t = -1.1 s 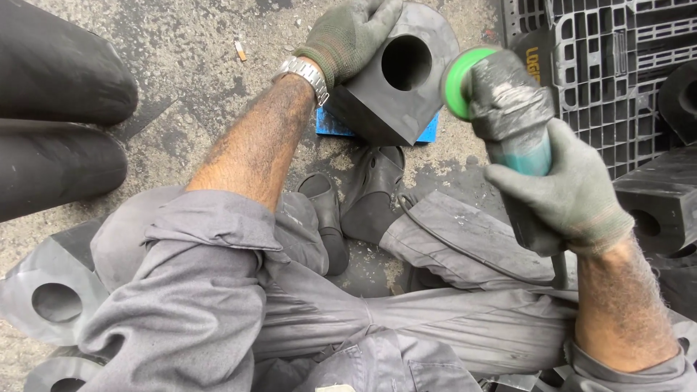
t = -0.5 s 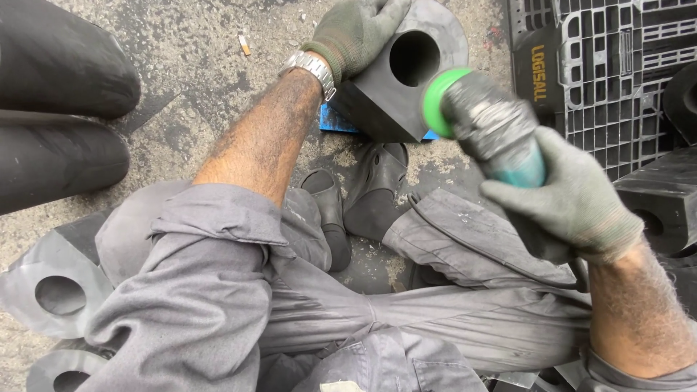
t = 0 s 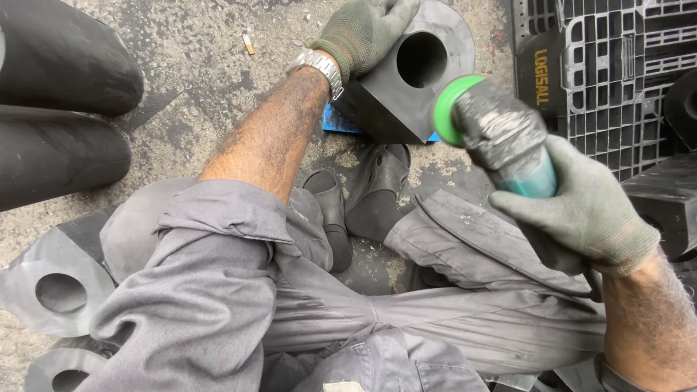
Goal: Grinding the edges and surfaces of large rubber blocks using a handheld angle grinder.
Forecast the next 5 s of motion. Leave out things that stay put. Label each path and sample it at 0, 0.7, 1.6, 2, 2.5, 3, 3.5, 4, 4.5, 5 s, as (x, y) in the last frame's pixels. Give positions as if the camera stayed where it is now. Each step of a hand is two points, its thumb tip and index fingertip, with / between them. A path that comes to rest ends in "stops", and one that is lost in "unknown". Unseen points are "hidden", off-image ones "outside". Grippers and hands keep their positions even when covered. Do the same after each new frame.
teal angle grinder with green disc: (519, 163) (519, 165) (498, 146) (509, 137) (502, 126) (521, 129) (539, 116) (519, 133) (536, 108) (585, 94)
black teardrop rubber block with hole: (407, 74) (410, 74) (407, 72) (407, 71) (407, 72) (408, 72) (409, 74) (407, 73) (411, 72) (416, 53)
left hand: outside/(399, 17) (415, 1)/(403, 17) outside outside outside/(398, 15) outside/(396, 15) outside/(394, 21) outside/(391, 16) outside/(396, 15) (412, 26)/outside
right hand: (493, 197)/(515, 152) (496, 198)/(518, 155) (481, 180)/(498, 131) (487, 170)/(505, 126) (479, 164)/(494, 121) (495, 167)/(514, 130) (507, 151)/(525, 117) (500, 160)/(519, 120) (504, 144)/(528, 112) (547, 118)/(567, 97)

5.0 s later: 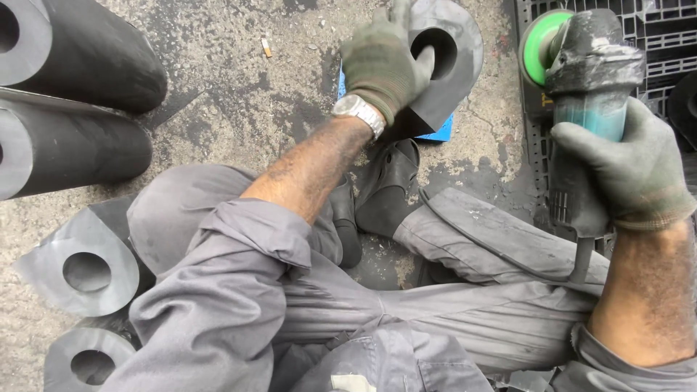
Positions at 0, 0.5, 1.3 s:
teal angle grinder with green disc: (588, 112) (541, 149) (521, 163)
black teardrop rubber block with hole: (428, 70) (417, 82) (415, 88)
left hand: (425, 45)/outside (419, 60)/(433, 5) (418, 65)/(434, 16)
right hand: (553, 133)/(572, 115) (515, 170)/(535, 143) (501, 190)/(525, 152)

